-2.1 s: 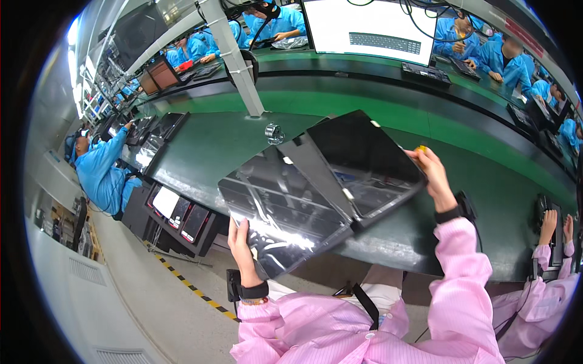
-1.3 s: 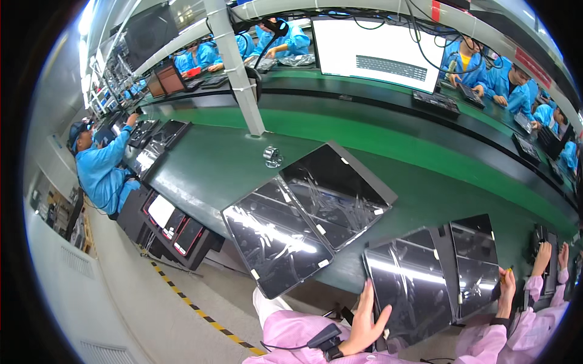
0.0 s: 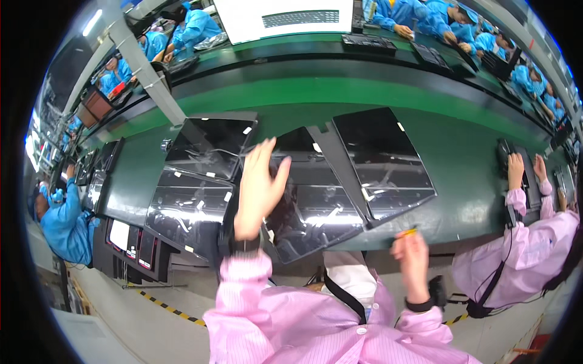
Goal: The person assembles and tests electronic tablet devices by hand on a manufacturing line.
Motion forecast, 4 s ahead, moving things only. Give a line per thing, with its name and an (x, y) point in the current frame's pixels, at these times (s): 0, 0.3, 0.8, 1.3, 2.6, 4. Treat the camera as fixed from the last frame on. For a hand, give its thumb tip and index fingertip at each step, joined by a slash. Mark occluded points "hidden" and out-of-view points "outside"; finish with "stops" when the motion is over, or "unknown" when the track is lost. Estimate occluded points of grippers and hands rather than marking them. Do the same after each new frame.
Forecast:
foam tray with two tablets: (339, 180) (346, 189) (345, 189) (345, 189) (352, 196) (362, 196)
yellow USB dongle: (409, 233) (368, 253) (367, 254) (370, 253) hidden hidden
yellow USB dongle: hidden (354, 263) (360, 268) (364, 264) (426, 250) (431, 225)
left hand: (278, 167)/(260, 146) (312, 155)/(289, 139) (307, 157)/(285, 137) (309, 157)/(287, 136) (352, 270)/(359, 254) (428, 229)/(433, 213)
right hand: (423, 228)/(413, 228) (358, 256)/(347, 262) (358, 254)/(359, 268) (359, 252)/(365, 266) (428, 247)/(423, 247) (434, 216)/(434, 219)

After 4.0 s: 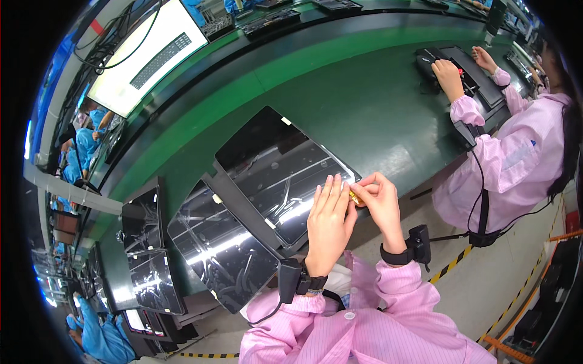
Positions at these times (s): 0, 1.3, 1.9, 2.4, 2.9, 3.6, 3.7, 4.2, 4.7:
yellow USB dongle: (354, 196) (367, 220) stops
left hand: (350, 203)/(347, 184) (209, 202)/(210, 180) (193, 262)/(173, 250) (194, 251)/(172, 235) (215, 268)/(222, 261) (199, 268)/(187, 251) (198, 269)/(187, 253) (203, 289)/(205, 271) (210, 288)/(214, 271)
right hand: (354, 183)/(359, 186) (293, 136)/(284, 107) (339, 144)/(330, 134) (379, 189)/(376, 162) (353, 206)/(343, 202) (366, 174)/(362, 143) (364, 177)/(361, 144) (374, 193)/(369, 175) (343, 232)/(335, 219)

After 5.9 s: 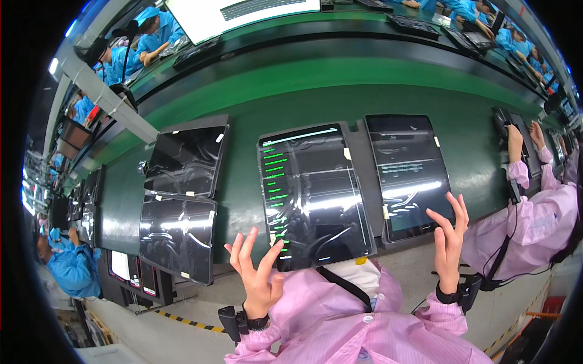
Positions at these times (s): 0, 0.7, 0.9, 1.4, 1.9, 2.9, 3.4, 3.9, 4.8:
left hand: (285, 271)/(281, 243) (315, 262)/(298, 222) (312, 256)/(293, 220) (287, 242)/(271, 208) (270, 161)/(269, 154) (330, 268)/(329, 236) (348, 274)/(357, 246) (312, 243)/(309, 215) (316, 205)/(321, 190)
right hand: (438, 228)/(431, 213) (446, 148)/(439, 131) (407, 123)/(401, 111) (401, 141)/(394, 132) (430, 200)/(421, 187) (446, 219)/(446, 178) unknown

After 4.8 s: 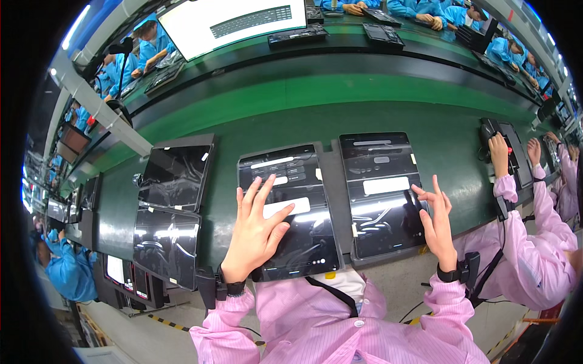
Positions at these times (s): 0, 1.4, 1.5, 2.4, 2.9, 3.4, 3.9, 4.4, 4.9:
foam tray with two tablets: (335, 204) (335, 204) (335, 204) (335, 204) (330, 201) (329, 95) (225, 96) stops
yellow USB dongle: (330, 275) hidden hidden (330, 279) (409, 269) (387, 225) (385, 222) (389, 216) (392, 215)
left hand: (286, 223)/(292, 208) (382, 260)/(383, 226) (384, 260)/(383, 226) (314, 252)/(310, 224) (360, 262)/(368, 234) (349, 136)/(356, 113) (273, 113)/(277, 102) (133, 188)/(139, 176) (139, 172)/(140, 174)
right hand: (425, 213)/(423, 198) (427, 242)/(417, 251) (427, 241)/(419, 252) (338, 267)/(326, 278) (412, 270)/(399, 265) (385, 232)/(378, 233) (386, 227)/(380, 230) (392, 220)/(387, 222) (395, 220)/(390, 222)

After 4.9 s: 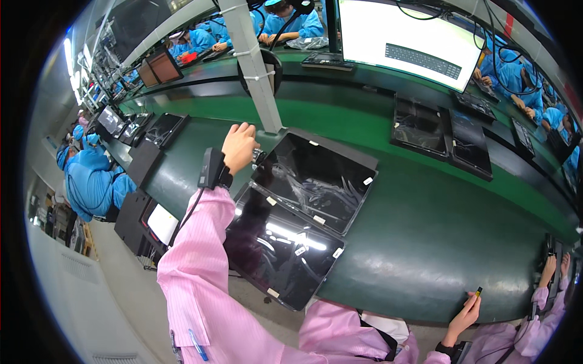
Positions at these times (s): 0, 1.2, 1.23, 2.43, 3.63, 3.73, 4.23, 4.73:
foam tray with two labeled tablets: (301, 211) (312, 222) (315, 223) (425, 269) stops
yellow USB dongle: (478, 292) (397, 147) (402, 148) (413, 334) stops
yellow USB dongle: hidden hidden hidden hidden (459, 328) (474, 322) (482, 313) (482, 314)
left hand: (256, 146)/(255, 148) (266, 273)/(245, 266) (268, 276)/(247, 268) (392, 314)/(402, 288) (396, 326)/(410, 314) (396, 324)/(409, 313) (393, 320)/(406, 313) (392, 320)/(406, 312)
right hand: (476, 297)/(470, 296) (395, 149)/(387, 155) (403, 152)/(395, 158) (403, 337)/(390, 341) (445, 327)/(449, 316) (459, 321)/(461, 311) (469, 307)/(459, 309) (470, 302)/(459, 307)

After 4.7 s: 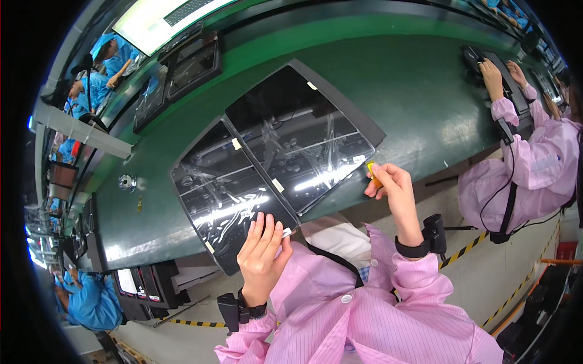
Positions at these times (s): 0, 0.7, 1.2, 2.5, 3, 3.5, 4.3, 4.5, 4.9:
foam tray with two labeled tablets: (264, 166) (264, 165) (263, 159) (279, 163) (271, 164) (273, 174) (259, 176) stops
yellow USB dongle: (373, 173) (381, 165) hidden hidden (353, 188) (353, 188) hidden hidden hidden
left hand: (280, 237)/(280, 221) (364, 176)/(357, 146) (359, 163)/(358, 146) (230, 150)/(236, 127) (197, 168)/(190, 137) (205, 266)/(202, 252) (195, 271)/(197, 253) (198, 275)/(205, 259) (200, 260)/(212, 247)
right hand: (376, 164)/(369, 177) (374, 147)/(368, 154) (374, 150)/(374, 153) (311, 86)/(312, 70) (350, 120)/(346, 98) (365, 167)/(364, 115) (347, 183)/(337, 176) (335, 212)/(323, 205) (339, 214)/(330, 207)

